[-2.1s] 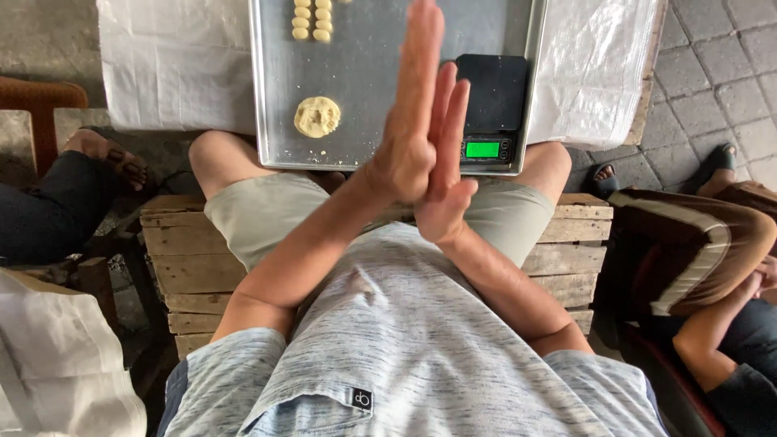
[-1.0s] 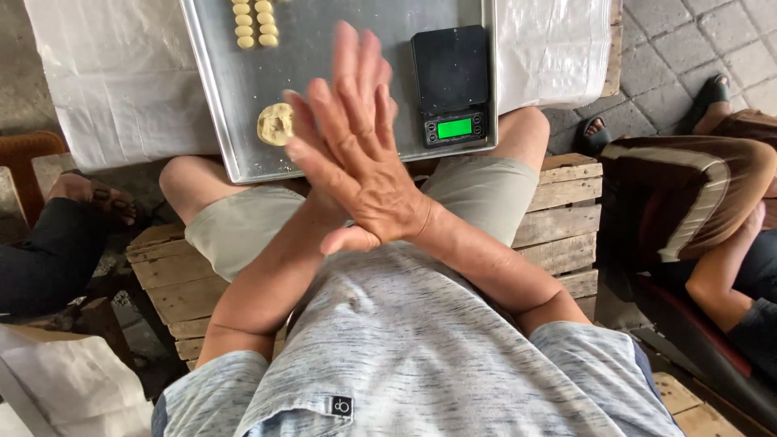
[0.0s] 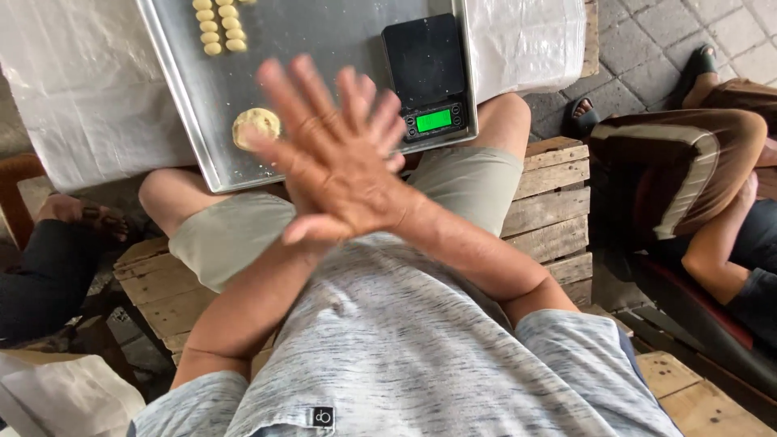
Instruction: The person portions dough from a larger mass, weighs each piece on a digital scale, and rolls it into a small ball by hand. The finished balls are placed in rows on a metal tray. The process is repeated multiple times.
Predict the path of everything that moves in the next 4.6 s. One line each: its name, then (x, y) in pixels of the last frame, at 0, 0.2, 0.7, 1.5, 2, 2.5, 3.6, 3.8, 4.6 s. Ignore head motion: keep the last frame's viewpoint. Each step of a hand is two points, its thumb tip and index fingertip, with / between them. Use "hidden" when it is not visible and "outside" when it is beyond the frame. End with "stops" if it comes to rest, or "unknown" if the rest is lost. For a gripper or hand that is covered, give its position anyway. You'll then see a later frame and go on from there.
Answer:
left hand: (239, 120)/(324, 74) (209, 111)/(296, 57) (229, 126)/(319, 81) (219, 114)/(308, 51) (222, 159)/(275, 46) (297, 125)/(303, 28) (337, 124)/(343, 69) (326, 105)/(322, 50) (297, 54)/(319, 25)
right hand: (289, 239)/(247, 133) (289, 245)/(253, 148) (289, 238)/(249, 131) (308, 222)/(276, 128) (350, 117)/(362, 26) (377, 121)/(361, 32) (368, 86)/(347, 28) (366, 91)/(343, 36) (342, 111)/(324, 67)

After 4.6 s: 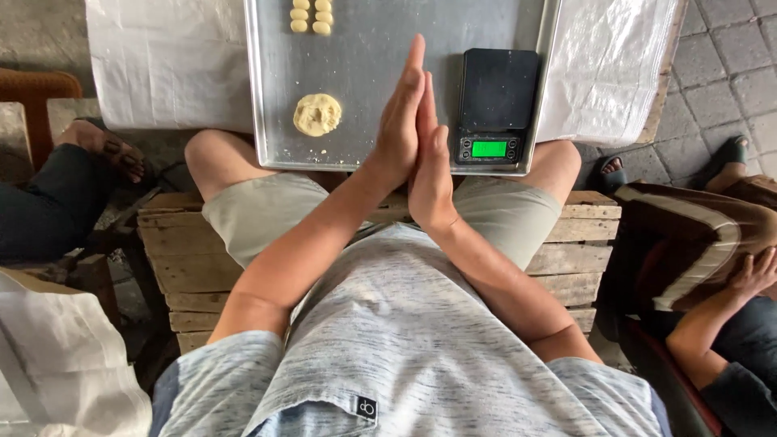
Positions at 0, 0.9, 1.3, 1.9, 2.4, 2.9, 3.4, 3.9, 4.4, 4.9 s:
small oval dough ball: hidden (388, 102) (366, 97) (351, 8) (348, 2) stops
left hand: (407, 62)/(428, 36) (331, 73)/(391, 61) (314, 74)/(358, 58) (303, 159)/(315, 137) (304, 157)/(317, 135) (296, 137)/(283, 112) (324, 140)/(320, 112) (324, 128)/(327, 115) (333, 124)/(336, 109) (327, 127)/(329, 99)
right hand: (439, 130)/(426, 81) (431, 84)/(421, 77) (363, 104)/(369, 91) (356, 12)/(354, 4) (351, 10)/(353, 2) (355, 114)/(354, 109) (335, 124)/(339, 109) (336, 118)/(346, 123) (476, 115)/(484, 122) (532, 97)/(523, 98)

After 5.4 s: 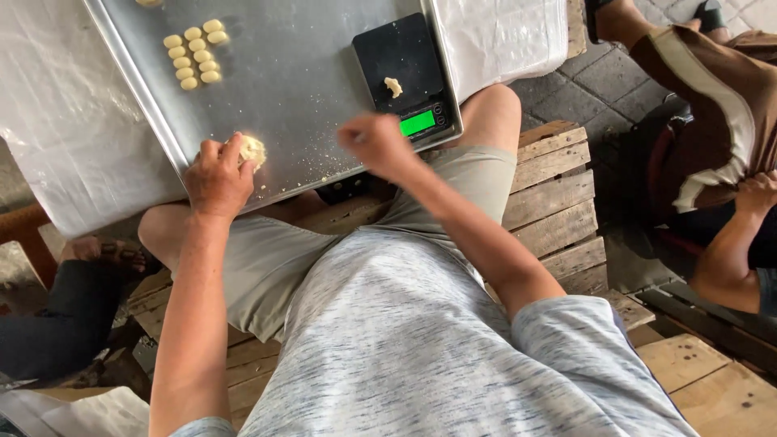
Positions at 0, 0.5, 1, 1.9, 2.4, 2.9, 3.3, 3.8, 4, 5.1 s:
small piece of dough: (393, 86) (393, 86) (393, 86) (393, 86) (393, 86) (392, 82) (352, 126) (344, 146) (354, 135) (399, 86)
left hand: (252, 165)/(237, 136) (253, 166)/(240, 136) (254, 161)/(240, 135) (255, 166)/(239, 136) (255, 167)/(240, 136) (261, 162)/(244, 136) (331, 143)/(335, 133) (344, 147)/(338, 148) (284, 129)/(284, 134) (241, 159)/(234, 141)
right hand: (345, 137)/(340, 135) (261, 157)/(270, 153) (257, 151)/(268, 154) (308, 163)/(309, 161) (287, 165)/(282, 162) (390, 87)/(396, 75) (355, 132)/(353, 124) (343, 148)/(345, 145) (373, 107)/(373, 106) (460, 44)/(455, 47)

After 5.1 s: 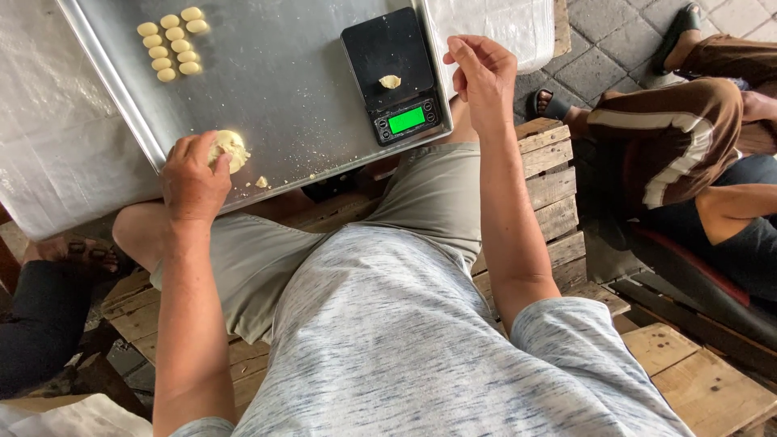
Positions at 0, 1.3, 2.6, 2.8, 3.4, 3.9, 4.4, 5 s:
left hand: (223, 154)/(216, 136) (243, 178)/(245, 186) (302, 182)/(300, 178) (304, 178)/(304, 173) (248, 172)/(248, 172) (258, 176)/(259, 174) (251, 175)/(254, 174) (216, 161)/(221, 158)
right hand: (454, 41)/(448, 44) (426, 65)/(423, 72) (313, 180)/(310, 180) (315, 176)/(312, 179) (400, 71)/(399, 73) (399, 73)/(398, 74) (411, 65)/(405, 70) (445, 58)/(441, 65)

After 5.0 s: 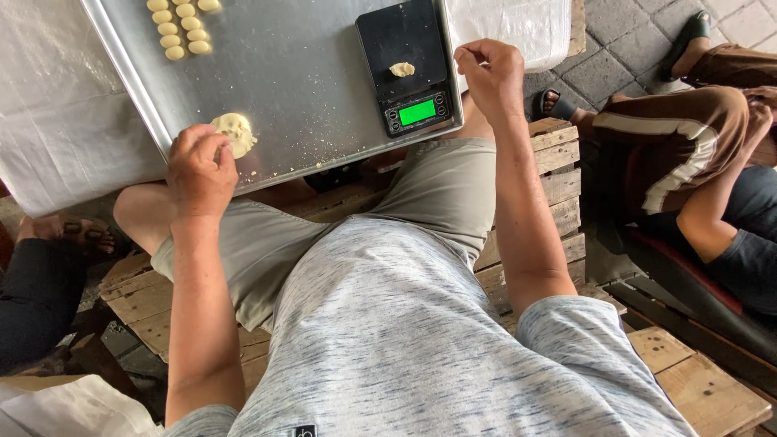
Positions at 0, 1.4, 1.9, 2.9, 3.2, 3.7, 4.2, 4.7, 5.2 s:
small piece of dough: (402, 69) (324, 134) (327, 145) (339, 159) (333, 153) (346, 168) (335, 151) (338, 153) (340, 166)
left hand: (221, 145)/(226, 142) (297, 138)/(297, 133) (304, 155)/(311, 132) (314, 161)/(326, 152) (312, 154)/(318, 154) (331, 170)/(324, 167) (319, 157)/(323, 157) (312, 164)/(332, 151) (338, 179)/(332, 166)
right hand: (460, 51)/(455, 58) (324, 141)/(316, 129) (325, 153)/(319, 145) (334, 158)/(334, 152) (332, 167)/(334, 162) (340, 175)/(341, 170) (337, 170)/(339, 160) (343, 163)/(347, 160) (339, 170)/(339, 167)

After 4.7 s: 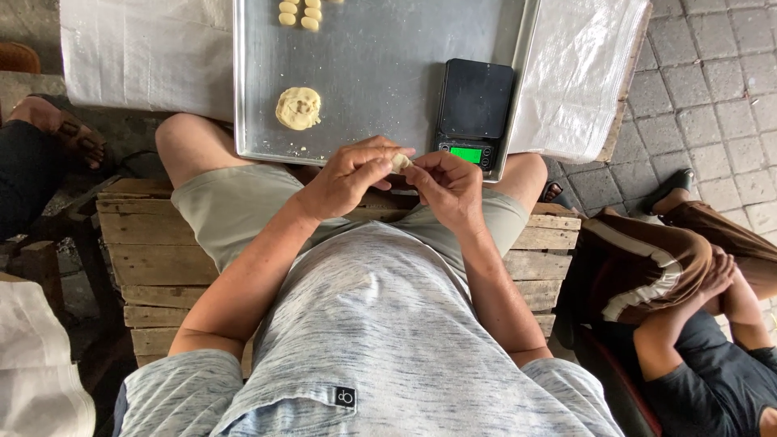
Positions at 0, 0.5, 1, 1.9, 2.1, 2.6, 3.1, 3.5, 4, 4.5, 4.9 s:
left hand: (394, 162)/(410, 158) (405, 183)/(403, 170) (401, 168)/(395, 162) (406, 179)/(407, 154) (401, 171)/(401, 158) (398, 168)/(401, 166) (405, 180)/(399, 170) (402, 170)/(402, 157) (404, 176)/(410, 167) (404, 171)/(403, 165) (403, 168)/(402, 164)
right hand: (409, 172)/(412, 171) (407, 177)/(407, 174) (407, 175)/(397, 170) (411, 158)/(411, 177) (415, 155)/(411, 166) (414, 161)/(416, 154) (407, 172)/(409, 180) (415, 159)/(405, 172) (412, 162)/(405, 192) (412, 172)/(413, 178) (418, 164)/(414, 161)

